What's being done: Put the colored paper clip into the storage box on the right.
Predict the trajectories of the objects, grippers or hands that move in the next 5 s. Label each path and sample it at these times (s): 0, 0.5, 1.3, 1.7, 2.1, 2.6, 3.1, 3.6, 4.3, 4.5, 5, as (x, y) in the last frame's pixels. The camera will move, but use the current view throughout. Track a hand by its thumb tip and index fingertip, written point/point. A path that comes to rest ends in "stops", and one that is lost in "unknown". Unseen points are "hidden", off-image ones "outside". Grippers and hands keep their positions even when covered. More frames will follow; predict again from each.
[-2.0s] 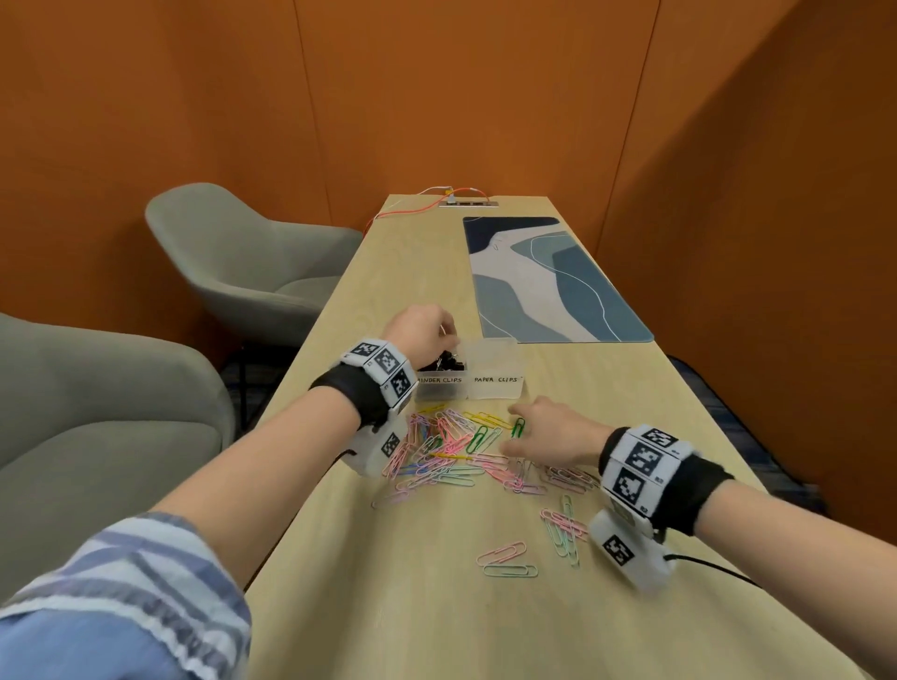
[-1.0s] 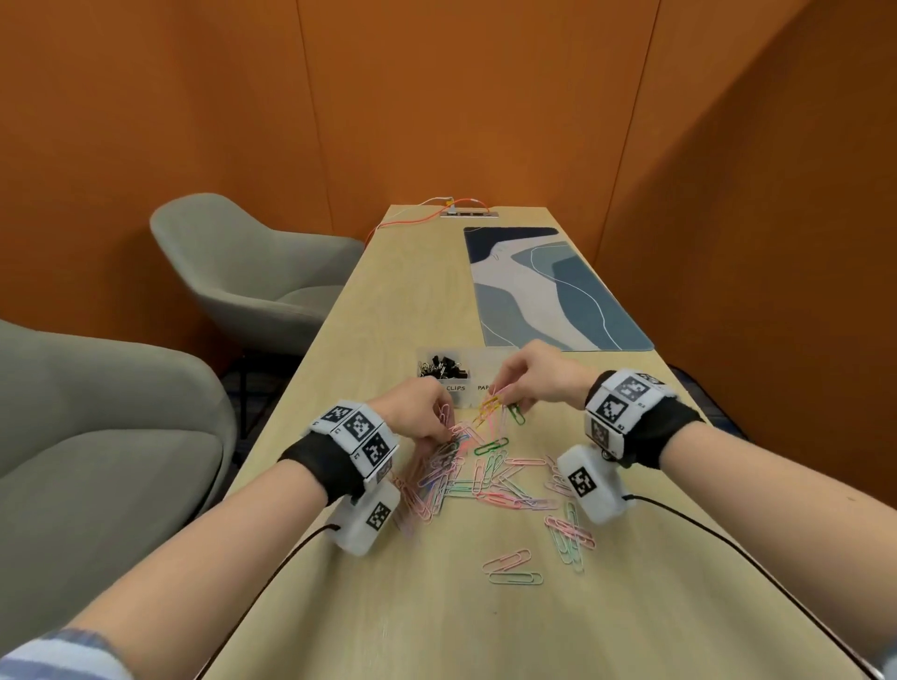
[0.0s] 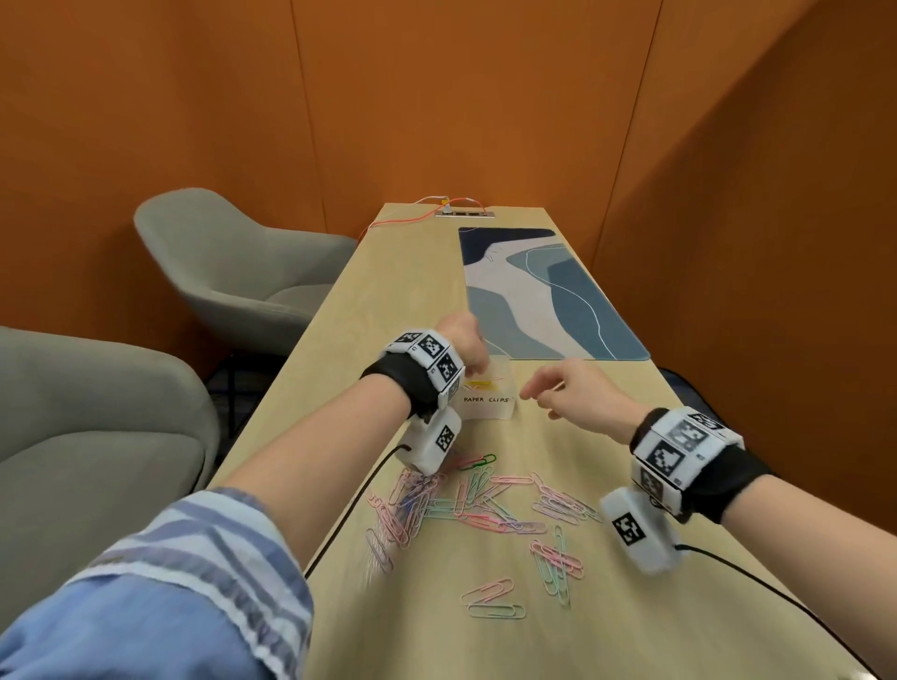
bunch of colored paper clips: (455, 502) (454, 494) (470, 412) (463, 376) (484, 377) (481, 386) stops
left hand: (478, 371)/(479, 369) (446, 465)/(402, 433) (447, 426)/(453, 411) (466, 373)/(466, 360) (491, 367)/(480, 358) (455, 371)/(454, 377) (349, 521)/(362, 480) (416, 464)/(402, 459) (420, 463)/(426, 455) (414, 444)/(424, 433) (468, 359)/(469, 357)
right hand: (548, 395)/(521, 402) (512, 563)/(529, 510) (507, 401)/(492, 396) (488, 366)/(481, 362) (545, 379)/(521, 381) (480, 443)/(485, 439) (466, 465)/(445, 467) (475, 377)/(475, 371) (443, 480)/(443, 451) (454, 497)/(453, 475) (501, 491)/(474, 494)

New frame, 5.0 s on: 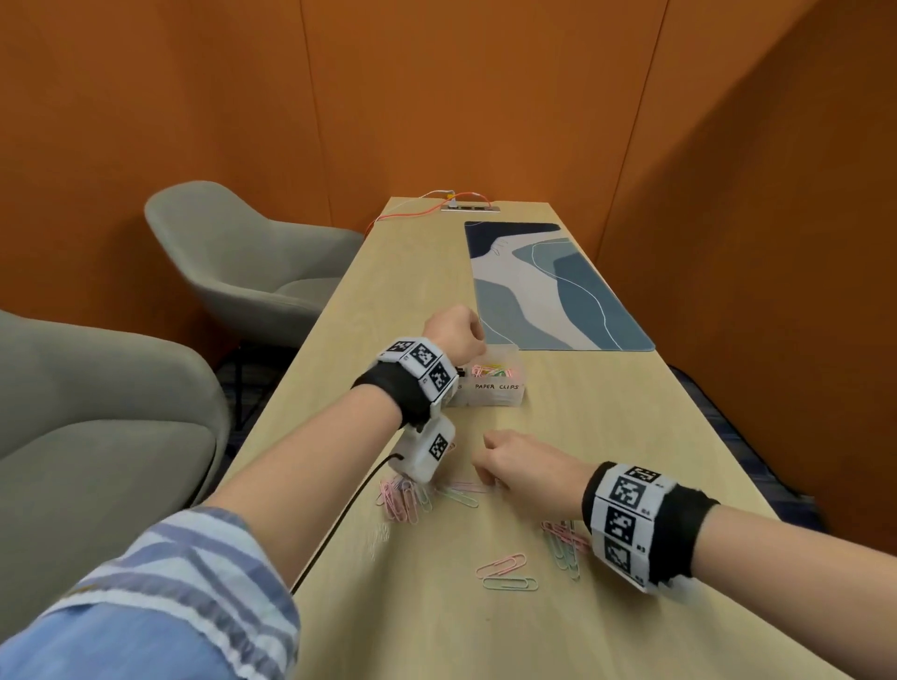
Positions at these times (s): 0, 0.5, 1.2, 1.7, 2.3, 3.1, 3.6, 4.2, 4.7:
bunch of pink and green paper clips: (563, 541) (563, 541) (563, 541) (563, 541) (563, 541) (563, 541) (563, 541) (546, 503) (546, 501)
left hand: (480, 347)/(480, 345) (421, 519)/(411, 437) (445, 440)/(449, 435) (452, 459)/(450, 444) (450, 442)/(442, 432) (494, 347)/(487, 348) (477, 366)/(478, 368) (439, 498)/(461, 423) (436, 470)/(445, 455)
right hand: (512, 472)/(486, 475) (504, 354)/(484, 354) (528, 534)/(516, 499) (511, 476)/(498, 473) (491, 462)/(475, 459) (517, 346)/(520, 357) (547, 502)/(524, 440) (535, 506)/(517, 467) (542, 474)/(524, 488)

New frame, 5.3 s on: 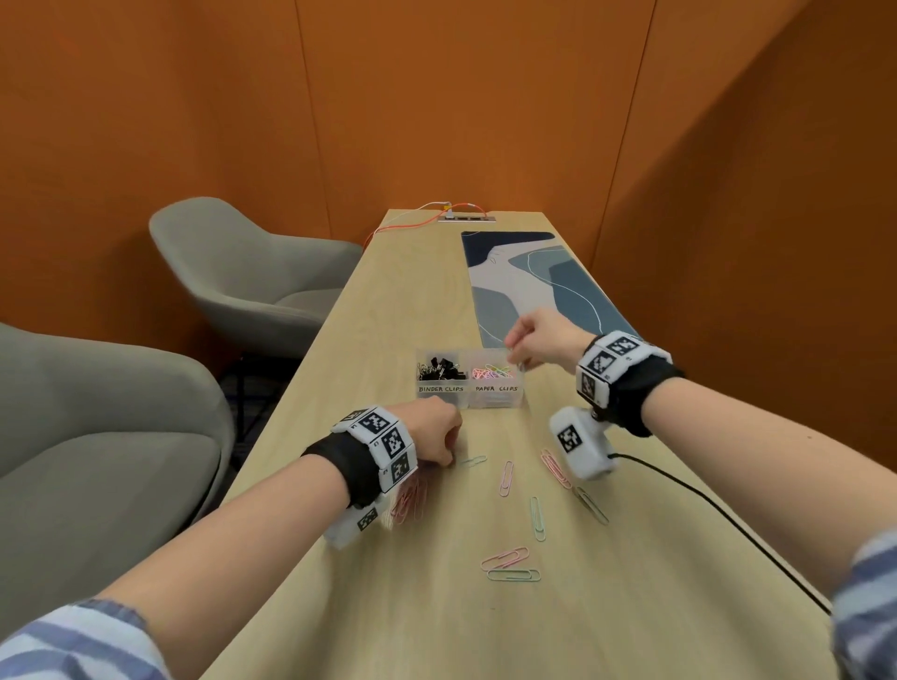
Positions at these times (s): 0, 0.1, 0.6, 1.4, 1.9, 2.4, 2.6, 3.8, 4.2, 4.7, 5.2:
bunch of pink paper clips: (411, 499) (411, 499) (411, 499) (421, 485) (412, 489) (411, 489) (414, 487) (492, 371) stops
left hand: (450, 457)/(448, 445) (446, 451)/(446, 445) (478, 353)/(478, 359) (410, 521)/(427, 454) (439, 458)/(448, 451) (460, 469)/(452, 448) (456, 470)/(452, 454) (474, 370)/(474, 369) (414, 499)/(406, 481) (403, 477)/(405, 475) (505, 558)/(493, 541)
right hand: (512, 358)/(510, 349) (507, 346)/(504, 338) (559, 425)/(559, 431) (475, 496)/(494, 464) (507, 447)/(491, 445) (524, 381)/(510, 376) (511, 328)/(496, 327) (546, 532)/(533, 534) (528, 509)/(509, 511) (517, 478)/(501, 474) (504, 346)/(489, 327)

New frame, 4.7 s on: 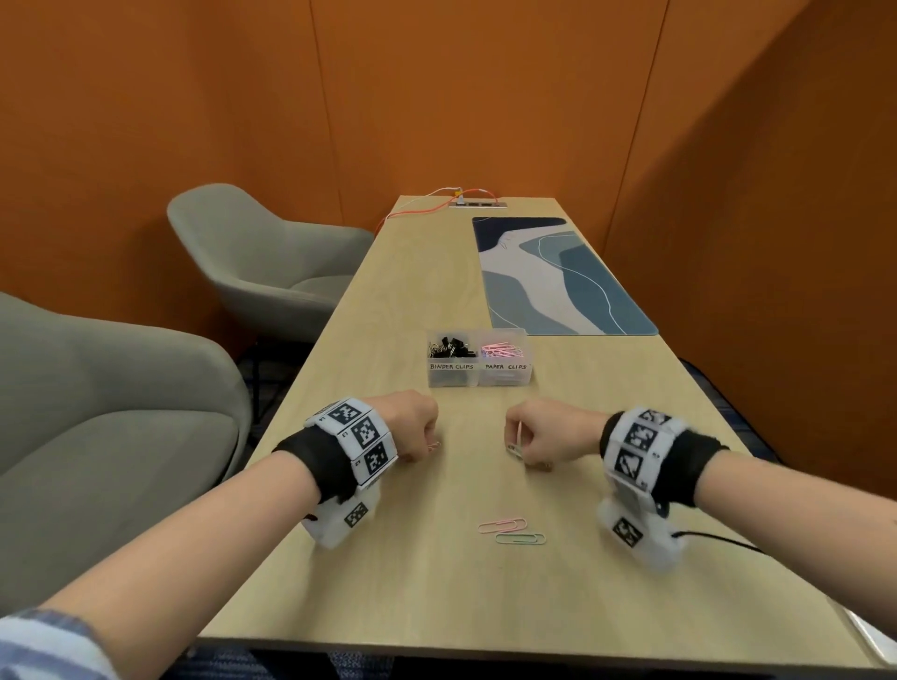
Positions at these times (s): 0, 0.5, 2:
pair of pink paper clips: (503, 526) (513, 516) (499, 358)
light green paper clip: (520, 538) (520, 538) (500, 473)
left hand: (415, 448)/(417, 447) (512, 521)/(501, 507) (487, 370)/(493, 359)
right hand: (525, 450)/(509, 447) (513, 324)/(499, 306) (511, 480)/(506, 474)

